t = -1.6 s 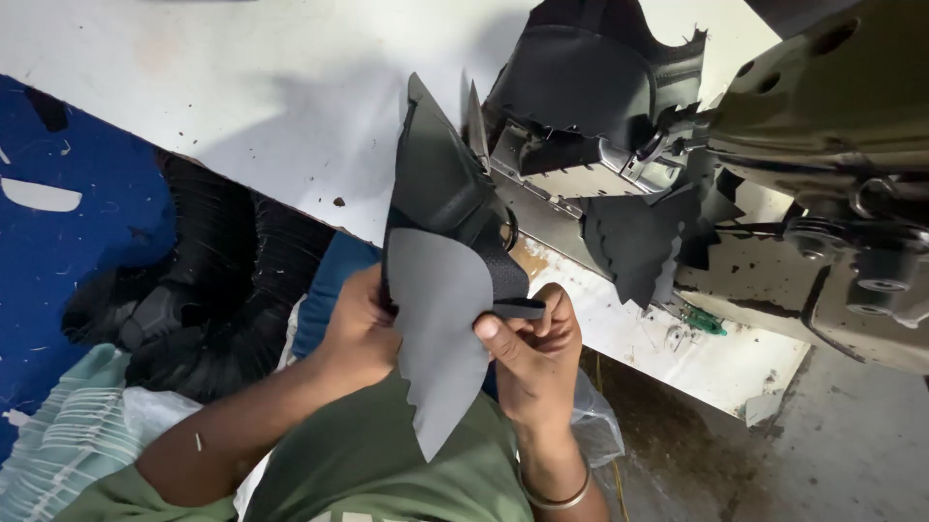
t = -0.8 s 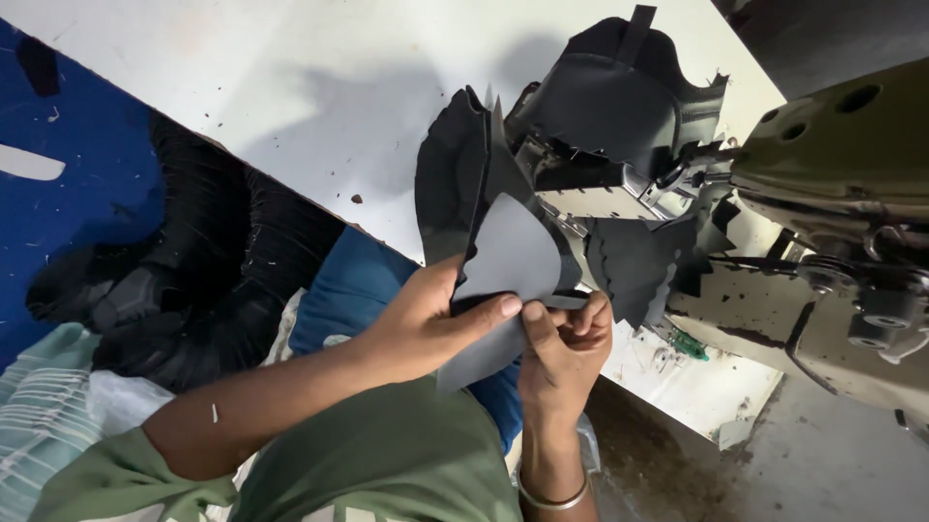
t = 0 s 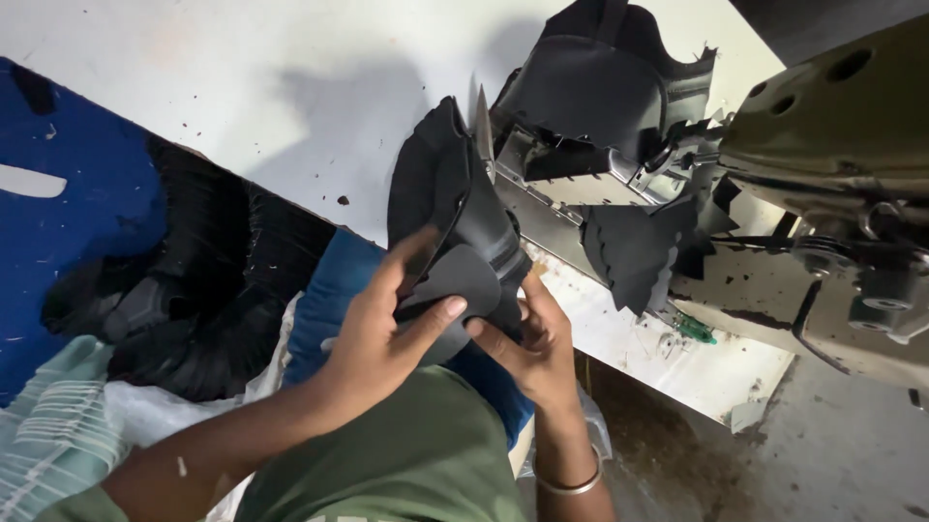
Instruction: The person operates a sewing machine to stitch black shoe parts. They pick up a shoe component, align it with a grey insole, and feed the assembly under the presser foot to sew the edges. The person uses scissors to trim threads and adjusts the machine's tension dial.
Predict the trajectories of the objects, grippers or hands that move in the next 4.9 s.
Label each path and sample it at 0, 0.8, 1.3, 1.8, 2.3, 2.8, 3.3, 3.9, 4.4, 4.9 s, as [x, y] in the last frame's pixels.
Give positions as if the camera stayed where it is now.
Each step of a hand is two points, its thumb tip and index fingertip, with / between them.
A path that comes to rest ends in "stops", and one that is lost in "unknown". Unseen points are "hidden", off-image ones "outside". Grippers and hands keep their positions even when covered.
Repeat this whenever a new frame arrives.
black shoe upper with pull tab: [453, 218] [432, 226] [516, 342] [627, 239] [602, 214] [600, 206] [615, 190] [641, 175] [644, 160] [641, 170]
grey scalloped heel patch: [450, 297] [430, 282] [463, 350] [577, 241] [558, 209] [579, 188] [594, 172] [607, 172] [601, 164] [615, 153]
left hand: [455, 303]/[432, 236] [438, 324]/[441, 255] [460, 405]/[519, 299] [589, 270]/[652, 205] [583, 231]/[626, 188] [599, 206]/[644, 184] [632, 192]/[629, 172] [641, 205]/[652, 140] [628, 184]/[664, 141] [637, 172]/[673, 106]
right hand: [472, 329]/[497, 259] [492, 304]/[533, 279] [572, 353]/[572, 344] [676, 270]/[671, 255] [659, 266]/[657, 229] [644, 245]/[662, 210] [671, 157]/[673, 123] [671, 139]/[675, 101] [642, 247]/[725, 219] [620, 252]/[629, 267]

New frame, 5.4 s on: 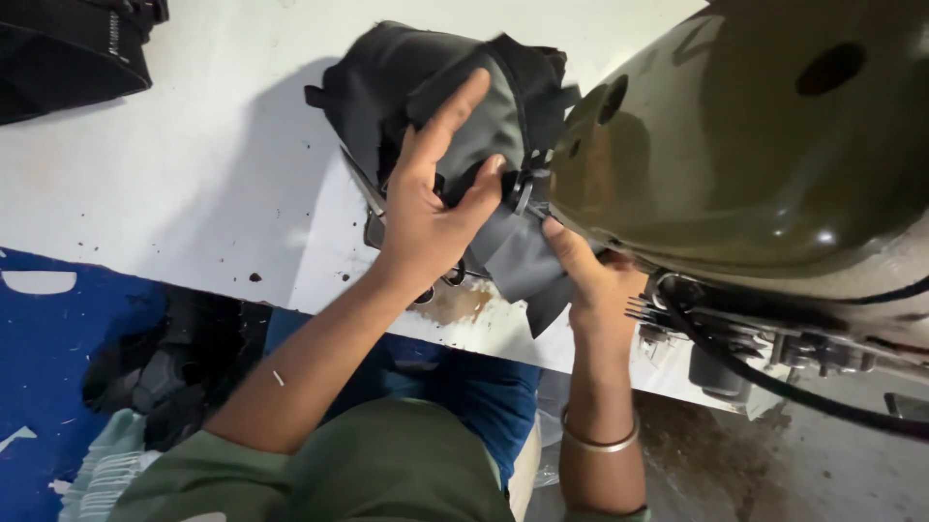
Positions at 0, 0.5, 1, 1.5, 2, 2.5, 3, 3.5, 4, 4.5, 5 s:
black shoe upper with stitched heel patch: [377, 87] [377, 87] [377, 87] [197, 88] [34, 93] hidden hidden hidden hidden hidden hidden
black shoe upper with pull tab: [501, 160] [487, 125] [443, 98] stops
grey scalloped heel patch: [472, 138] [468, 116] [426, 111] stops
black shoe upper with pull tab: hidden hidden hidden hidden hidden hidden outside [312, 277] [316, 309] [332, 314] [333, 310]
metal scissors with black handles: [392, 225] [392, 225] [392, 225] [346, 303] [281, 244] [346, 253] [317, 245] [358, 261] stops
left hand: [494, 168]/[480, 81] [502, 127]/[469, 56] [364, 205]/[344, 166] [264, 137]/[220, 95] [231, 184]/[174, 158] [201, 62]/[129, 34] [81, 47]/[5, 4] [360, 376]/[352, 347] [371, 386]/[363, 351] [371, 406]/[369, 361] [377, 406]/[377, 373]
right hand: [548, 229]/[587, 186] [593, 216]/[625, 189] [577, 252]/[598, 250] [422, 335]/[432, 303] [383, 294]/[387, 292] [395, 278]/[413, 285] [398, 293]/[416, 281] [416, 345]/[423, 333] [438, 381]/[451, 372] [429, 371]/[453, 351] [446, 367]/[443, 356]

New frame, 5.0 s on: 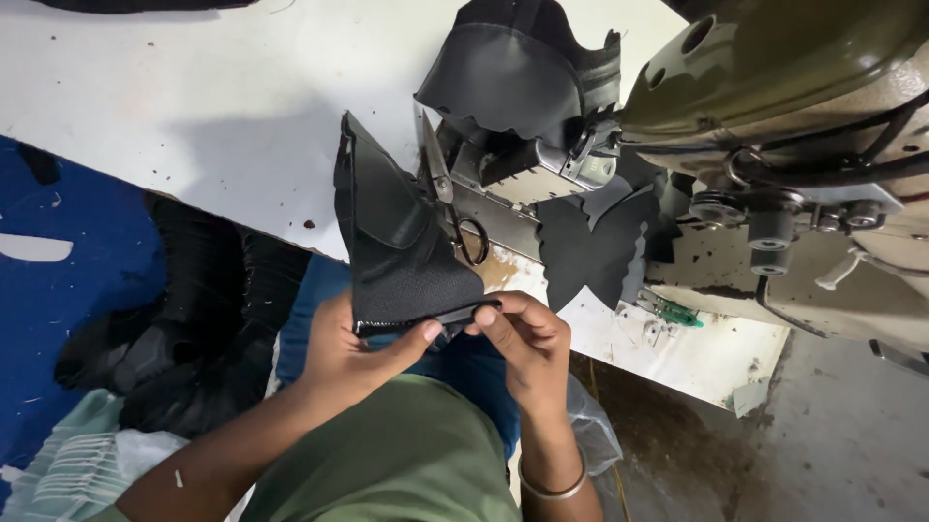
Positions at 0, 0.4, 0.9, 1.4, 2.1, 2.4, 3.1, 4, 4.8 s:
black shoe upper with pull tab: [395, 244] [398, 241] [395, 216] [401, 209] [397, 220] [400, 227] [408, 226] [404, 223] [409, 231]
grey scalloped heel patch: [565, 251] [565, 251] [564, 249] [571, 242] [544, 308] [545, 322] [416, 323] [456, 315] [432, 310]
left hand: [432, 332]/[435, 301] [436, 330]/[433, 297] [428, 304]/[418, 270] [427, 286]/[415, 257] [422, 297]/[418, 265] [428, 308]/[428, 279] [422, 345]/[414, 304] [412, 315]/[439, 307] [424, 324]/[431, 306]
right hand: [487, 314]/[484, 306] [487, 313]/[482, 307] [549, 253]/[585, 233] [557, 262]/[618, 245] [563, 320]/[590, 297] [569, 344]/[576, 330] [457, 340]/[511, 344] [476, 322]/[525, 331] [452, 336]/[462, 254]

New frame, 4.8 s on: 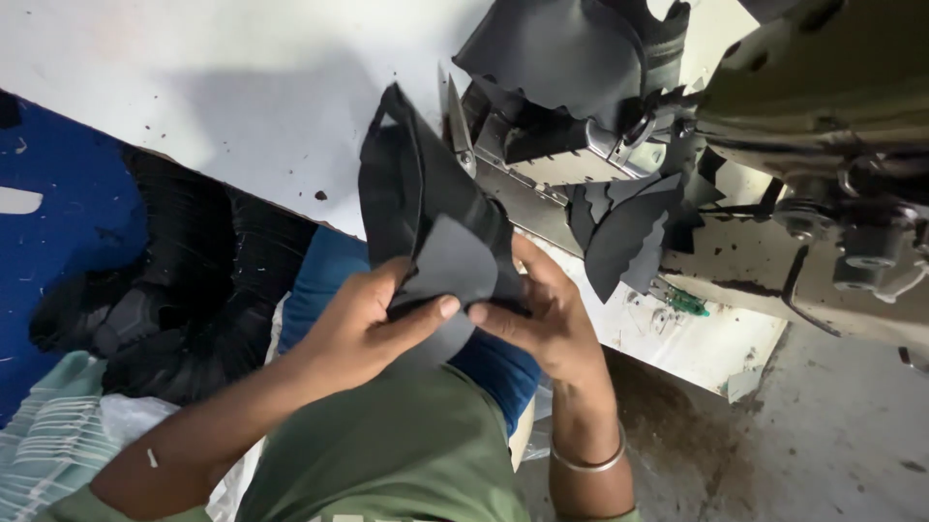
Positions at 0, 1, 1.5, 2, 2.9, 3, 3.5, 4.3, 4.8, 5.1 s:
black shoe upper with pull tab: [436, 203] [427, 218] [469, 321] [582, 241] [575, 204] [568, 197] [561, 185] [604, 152] [562, 156] [533, 149]
grey scalloped heel patch: [447, 287] [416, 276] [424, 341] [539, 242] [552, 188] [550, 182] [569, 153] [595, 148] [606, 139] hidden
left hand: [450, 305]/[455, 285] [435, 311]/[435, 254] [434, 385]/[468, 291] [550, 278]/[595, 206] [571, 214]/[615, 167] [562, 211]/[613, 173] [587, 182]/[616, 160] [611, 192]/[619, 125] [617, 187]/[628, 108] [488, 103]/[485, 89]
right hand: [475, 318]/[488, 232] [492, 324]/[494, 269] [541, 319]/[539, 302] [656, 260]/[648, 242] [642, 239]/[646, 204] [642, 231]/[644, 199] [628, 233]/[631, 198] [638, 112]/[631, 82] [566, 182]/[576, 161] [600, 264]/[603, 262]

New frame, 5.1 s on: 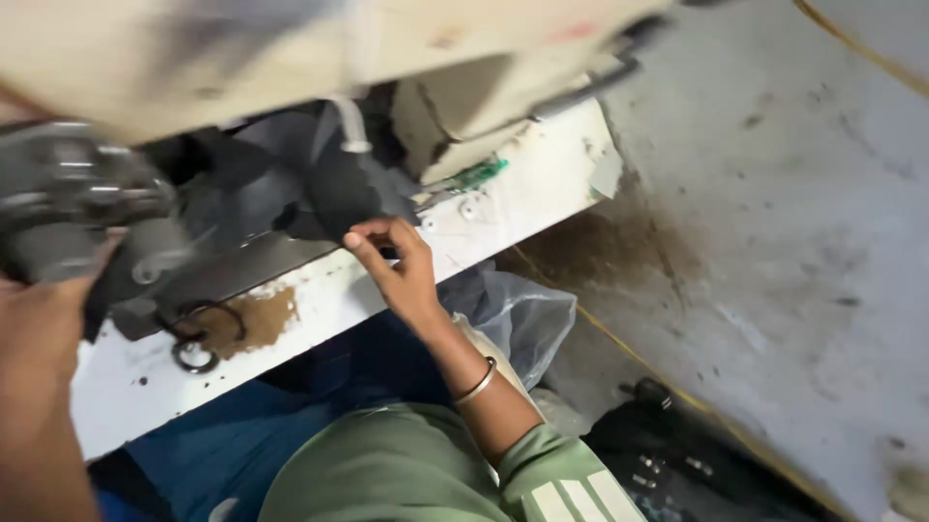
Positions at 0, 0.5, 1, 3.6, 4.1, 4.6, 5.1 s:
black shoe upper with pull tab: [203, 218] [120, 241] [129, 246] [108, 231] [113, 245] [120, 198] [58, 197]
grey scalloped heel patch: hidden hidden hidden hidden hidden [75, 208] [55, 208]
left hand: [91, 253]/[78, 244] [47, 258]/[77, 277] [56, 255]/[69, 263] [32, 257]/[50, 274] [48, 245]/[3, 224] [57, 212]/[24, 129] [41, 238]/outside
right hand: [353, 238]/[359, 230] [526, 116]/[520, 115] [504, 122]/[499, 115] [485, 129]/[484, 122] [486, 138]/[483, 126] [363, 249]/[374, 218] [172, 277]/[193, 251]

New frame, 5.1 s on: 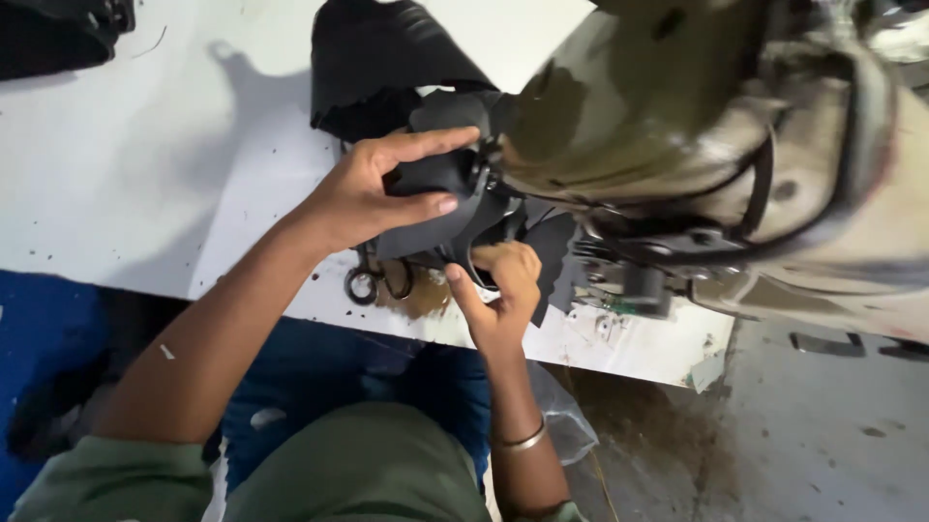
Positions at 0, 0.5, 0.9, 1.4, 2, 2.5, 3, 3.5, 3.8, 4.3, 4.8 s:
black shoe upper with pull tab: [385, 61] [385, 61] [385, 61] [385, 61] [385, 61] [277, 117] [209, 185] hidden hidden hidden hidden
grey scalloped heel patch: [360, 70] [360, 70] [360, 70] [360, 70] [360, 70] [268, 161] hidden hidden hidden hidden hidden
black shoe upper with pull tab: [457, 181] [457, 176] [443, 166] [442, 129] [411, 107] stops
grey scalloped heel patch: [433, 177] [436, 172] [421, 158] [427, 127] [397, 124] stops
black shoe upper with pull tab: hidden hidden hidden hidden hidden hidden hidden outside outside [109, 209] [280, 288]
metal scissors with black handles: [367, 258] [367, 258] [367, 258] [367, 258] [367, 258] [390, 291] [389, 286] [397, 246] [394, 245] [400, 225] [400, 225]
left hand: [448, 210]/[466, 138] [459, 195]/[462, 110] [449, 181]/[419, 108] [453, 138]/[412, 80] [324, 177]/[318, 153] [265, 138]/[215, 71] [186, 278]/[84, 242] [195, 127]/[144, 96] [81, 26]/outside [278, 266]/[263, 240] [359, 365]/[362, 329]
right hand: [448, 270]/[473, 263] [476, 258]/[493, 270] [494, 232]/[523, 202] [580, 220]/[606, 188] [542, 245]/[542, 251] [390, 338]/[396, 341] [374, 299]/[372, 297] [383, 285]/[407, 291] [380, 292]/[402, 269] [381, 313]/[393, 295] [436, 328]/[437, 321]

